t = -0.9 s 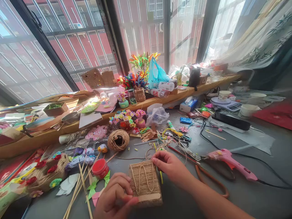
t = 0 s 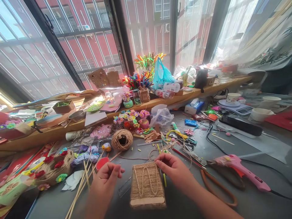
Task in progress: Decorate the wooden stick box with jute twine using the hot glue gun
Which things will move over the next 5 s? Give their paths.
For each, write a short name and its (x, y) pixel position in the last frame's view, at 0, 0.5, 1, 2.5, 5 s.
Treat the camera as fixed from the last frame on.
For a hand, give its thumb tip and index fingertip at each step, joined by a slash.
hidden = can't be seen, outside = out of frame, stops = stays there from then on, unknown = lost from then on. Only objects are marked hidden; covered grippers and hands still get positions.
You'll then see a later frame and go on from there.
twine-wrapped wooden stick box: (147, 186) (148, 187) (148, 186) (149, 188) (152, 190)
jute twine strand: (154, 163) (154, 161) (157, 164) (153, 166) (163, 172)
left hand: (120, 164)/(120, 173) (153, 161)/(153, 161) (158, 162)/(151, 169) (155, 160)/(153, 166) (165, 173)/(163, 178)
right hand: (154, 160)/(155, 164) (155, 161)/(152, 164) (167, 179)/(159, 170) (164, 198)/(152, 190) unknown

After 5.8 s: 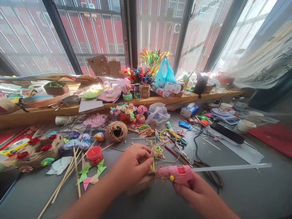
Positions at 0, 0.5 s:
right hand: (172, 186)/(172, 186) (172, 183)/(166, 176)

